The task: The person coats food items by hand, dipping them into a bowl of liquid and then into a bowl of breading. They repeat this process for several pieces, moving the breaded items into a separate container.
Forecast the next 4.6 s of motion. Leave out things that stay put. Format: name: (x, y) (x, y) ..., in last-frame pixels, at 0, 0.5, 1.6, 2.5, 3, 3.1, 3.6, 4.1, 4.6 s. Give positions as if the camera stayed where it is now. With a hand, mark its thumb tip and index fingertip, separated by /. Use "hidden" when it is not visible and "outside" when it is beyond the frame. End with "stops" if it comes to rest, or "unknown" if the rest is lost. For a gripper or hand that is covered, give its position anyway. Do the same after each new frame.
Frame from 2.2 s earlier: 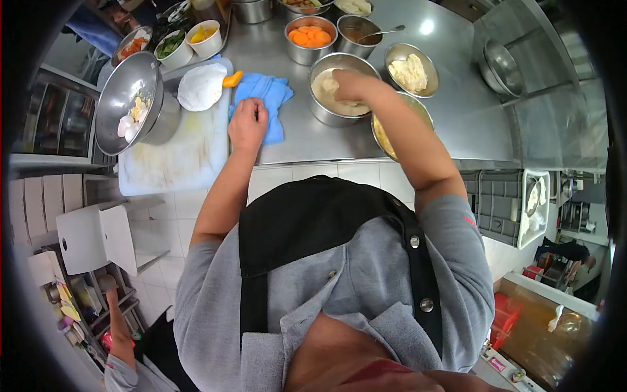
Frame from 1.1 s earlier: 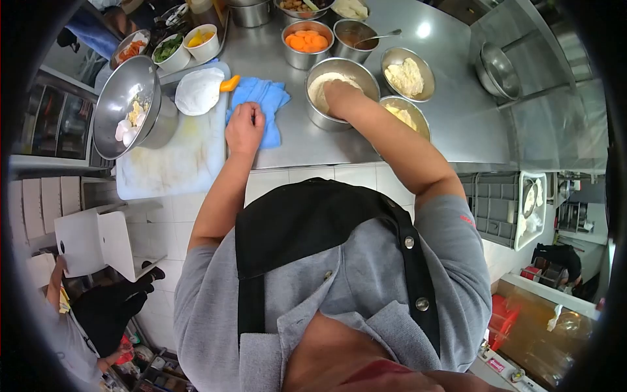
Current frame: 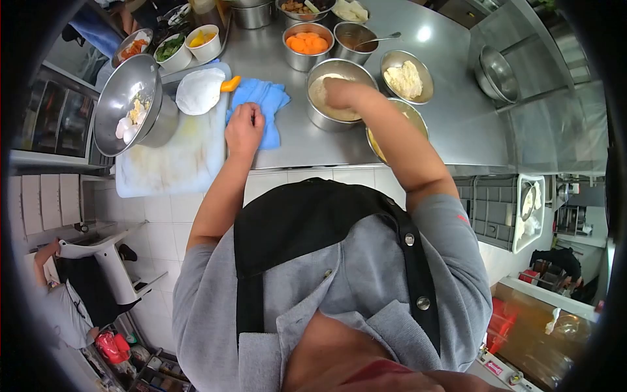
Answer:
flat piece of coated meat: (331, 97) (333, 95) (331, 94) (392, 62) (408, 75) (412, 78) stops
left hand: (257, 112)/(255, 111) (258, 112)/(255, 110) (258, 113)/(256, 110) (258, 111)/(255, 110) (259, 111)/(256, 109) (258, 112)/(256, 111) (343, 156)/(341, 156) (378, 144)/(369, 143) (379, 147)/(370, 145)
right hand: (334, 100)/(331, 94) (338, 98)/(339, 91) (340, 101)/(340, 88) (403, 65)/(403, 52) (415, 82)/(412, 74) (424, 90)/(419, 82) (402, 133)/(402, 118) (405, 132)/(402, 121) (397, 139)/(401, 123)

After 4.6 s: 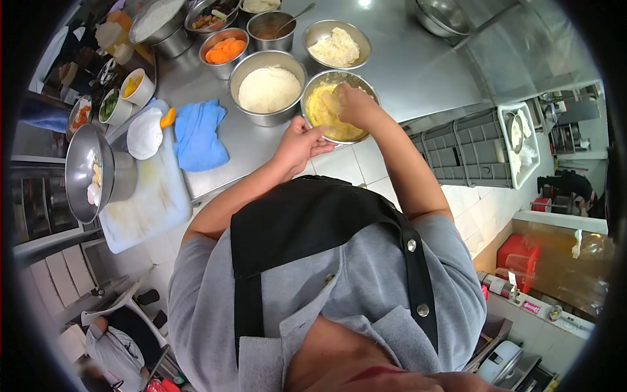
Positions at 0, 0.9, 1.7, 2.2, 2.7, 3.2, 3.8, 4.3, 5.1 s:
flat piece of coated meat: (334, 102) (356, 90) (258, 84) (260, 94) (264, 97) (261, 91) (266, 90) (264, 95) (259, 98)
left hand: (321, 127)/(312, 127) (320, 124)/(315, 127) (205, 136)/(204, 136) (200, 139)/(199, 139) stops
right hand: (342, 112)/(342, 93) (362, 90)/(354, 73) (265, 85)/(249, 69) (272, 74)/(254, 76) (280, 107)/(267, 81) (255, 83)/(254, 68) (265, 91)/(264, 80) (256, 99)/(255, 81) (263, 83)/(253, 75)

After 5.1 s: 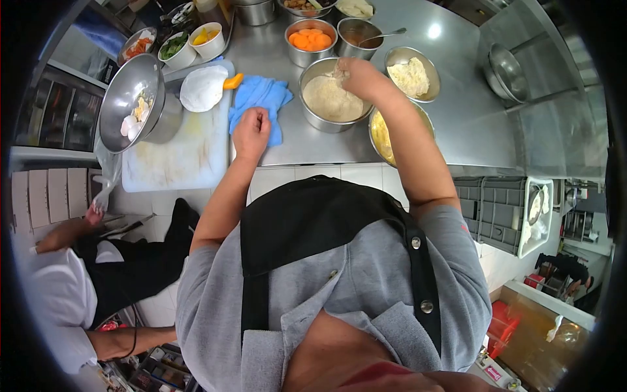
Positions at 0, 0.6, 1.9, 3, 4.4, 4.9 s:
blue cloth: (262, 102) (262, 102) (262, 102) (262, 102) (262, 100) (256, 40)
left hand: (265, 117)/(263, 115) (265, 118)/(263, 117) (266, 116)/(264, 114) (266, 118)/(264, 116) (274, 118)/(268, 97) (250, 43)/(249, 29)
right hand: (344, 86)/(336, 74) (329, 101)/(332, 91) (327, 90)/(331, 91) (328, 92)/(328, 82) (331, 97)/(331, 91) (330, 104)/(330, 94)

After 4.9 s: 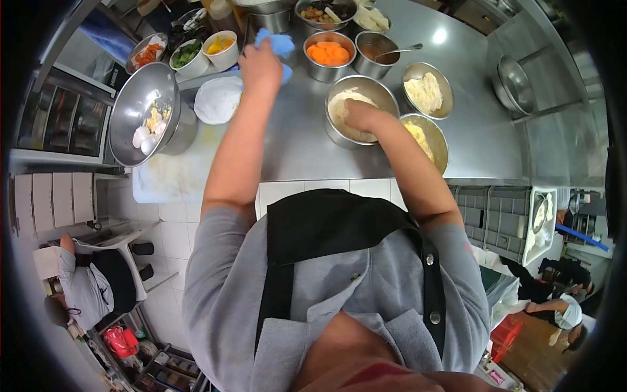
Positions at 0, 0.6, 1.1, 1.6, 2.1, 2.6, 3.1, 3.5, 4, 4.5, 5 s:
blue cloth: (274, 52) (278, 37) (284, 77) (285, 155) (268, 46) (286, 107) (267, 181) (278, 112) stops
left hand: (270, 56)/(268, 40) (279, 40)/(280, 27) (300, 99)/(301, 77) (280, 186)/(297, 176) (262, 48)/(266, 36) (293, 134)/(289, 111) (252, 191)/(263, 167) (287, 136)/(284, 112) (286, 138)/(285, 116) unknown
right hand: (348, 120)/(348, 109) (348, 119)/(347, 110) (347, 119)/(346, 109) (349, 118)/(347, 110) (348, 119)/(347, 109) (348, 119)/(347, 110) (363, 106)/(357, 99) (345, 108)/(340, 104) (355, 126)/(354, 108) (361, 113)/(361, 102) (351, 110)/(344, 102)

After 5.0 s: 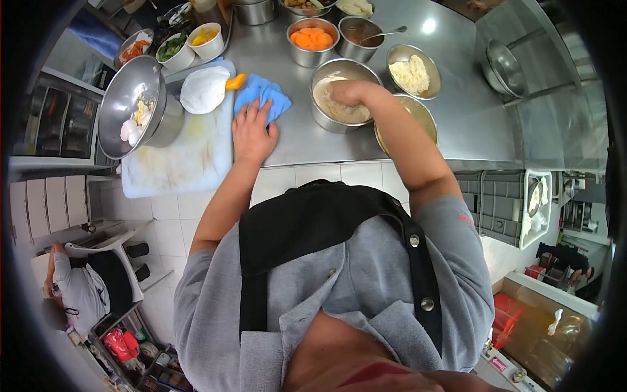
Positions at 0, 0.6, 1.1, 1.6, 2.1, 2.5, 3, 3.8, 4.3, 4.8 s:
right hand: (335, 93)/(329, 86) (343, 101)/(343, 88) (338, 94)/(340, 92) (343, 102)/(345, 88) (346, 99)/(347, 88) (339, 90)/(338, 89) (343, 106)/(341, 92) (339, 90)/(339, 88) (343, 103)/(345, 96) (349, 99)/(350, 90)

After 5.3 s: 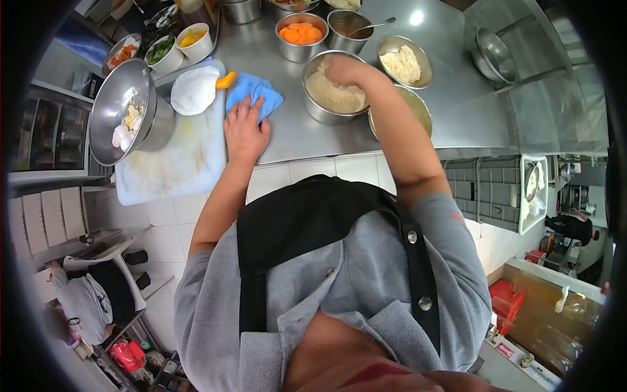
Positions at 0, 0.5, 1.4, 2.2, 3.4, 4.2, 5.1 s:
flat piece of coated meat: (336, 90) (330, 89) (415, 59) (410, 60) stops
flat piece of coated meat: hidden hidden hidden hidden (398, 123) (426, 115) (330, 96)
left hand: (262, 120)/(260, 98) (263, 120)/(261, 98) (263, 120)/(263, 99) (266, 114)/(269, 94) (383, 132)/(372, 132) (377, 136)/(371, 140) (244, 112)/(241, 108)
right hand: (328, 77)/(329, 79) (340, 93)/(337, 82) (413, 52)/(415, 43) (410, 106)/(404, 99) (401, 133)/(407, 116) (437, 117)/(429, 102) (342, 74)/(334, 67)

